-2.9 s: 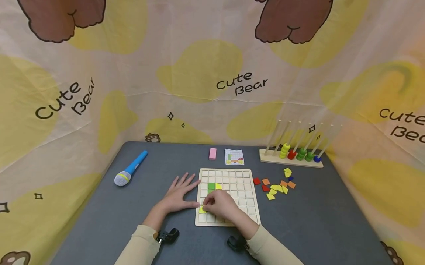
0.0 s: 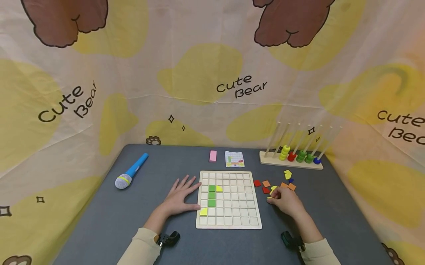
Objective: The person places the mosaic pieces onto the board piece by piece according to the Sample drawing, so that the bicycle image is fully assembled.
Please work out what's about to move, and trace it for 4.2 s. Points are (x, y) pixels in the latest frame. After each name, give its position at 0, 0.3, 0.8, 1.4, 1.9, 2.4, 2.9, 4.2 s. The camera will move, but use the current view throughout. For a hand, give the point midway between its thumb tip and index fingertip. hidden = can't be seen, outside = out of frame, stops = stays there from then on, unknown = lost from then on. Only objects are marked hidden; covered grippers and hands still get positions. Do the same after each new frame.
yellow quarter-circle mosaic piece: (270, 199) (266, 192) (254, 188) (237, 192) (227, 196) (214, 208) (210, 211) (211, 212)
right hand: (268, 200) (264, 193) (252, 190) (234, 193) (224, 199) (211, 210) (208, 212) (224, 195)

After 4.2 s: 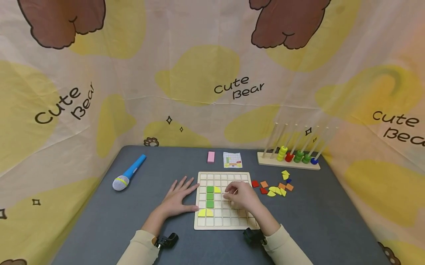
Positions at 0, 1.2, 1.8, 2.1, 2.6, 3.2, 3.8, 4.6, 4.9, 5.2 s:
yellow quarter-circle mosaic piece: (286, 177) hidden hidden hidden (286, 176) (288, 176) (288, 175) (272, 173) (265, 173) (255, 173)
right hand: (222, 196) (261, 176) (277, 173) (284, 175) (285, 179) (287, 178) (287, 178) (269, 174) (260, 175) (251, 176)

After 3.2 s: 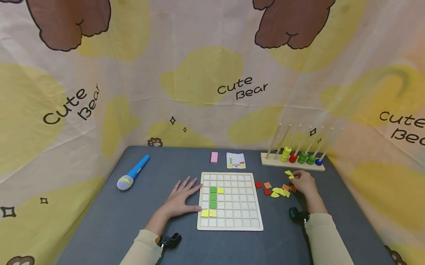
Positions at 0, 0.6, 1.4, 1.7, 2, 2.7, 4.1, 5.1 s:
yellow quarter-circle mosaic piece: (292, 177) (292, 176) (276, 174) (268, 173) (259, 174) (238, 186) (205, 218) (204, 222)
right hand: (291, 179) (291, 179) (272, 174) (264, 175) (255, 176) (234, 188) (203, 216) (201, 222)

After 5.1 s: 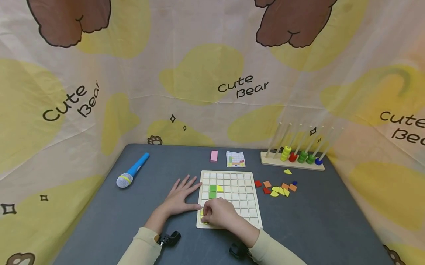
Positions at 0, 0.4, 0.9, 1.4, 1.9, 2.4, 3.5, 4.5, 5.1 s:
yellow quarter-circle mosaic piece: (288, 172) (288, 172) (288, 172) (288, 172) hidden hidden (287, 172) (283, 171) (271, 169)
right hand: (200, 220) (205, 214) (226, 191) (245, 178) (262, 172) (275, 170) (287, 173) (283, 173) (269, 169)

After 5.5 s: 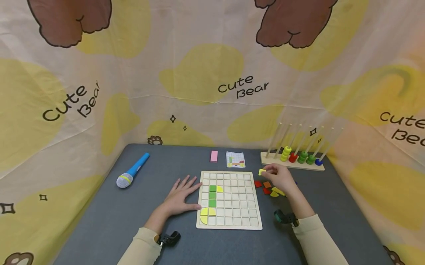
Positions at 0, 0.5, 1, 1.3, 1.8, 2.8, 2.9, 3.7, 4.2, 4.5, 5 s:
yellow quarter-circle mosaic piece: (262, 172) (253, 178) (239, 188) (229, 198) (214, 217) (211, 219) stops
right hand: (261, 171) (251, 178) (236, 187) (227, 198) (212, 217) (210, 218) (210, 216) (221, 198) (242, 183) (253, 179) (265, 182)

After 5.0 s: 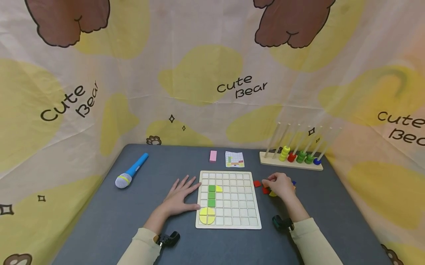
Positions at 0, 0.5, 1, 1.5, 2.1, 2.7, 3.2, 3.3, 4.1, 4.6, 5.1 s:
orange square mosaic piece: (266, 184) (265, 183) (262, 181) (249, 184) (232, 197) (219, 207) (219, 212) stops
right hand: (264, 182) (264, 185) (261, 180) (247, 184) (228, 197) (217, 208) (216, 212) (216, 212) (240, 191) (259, 186) (280, 183)

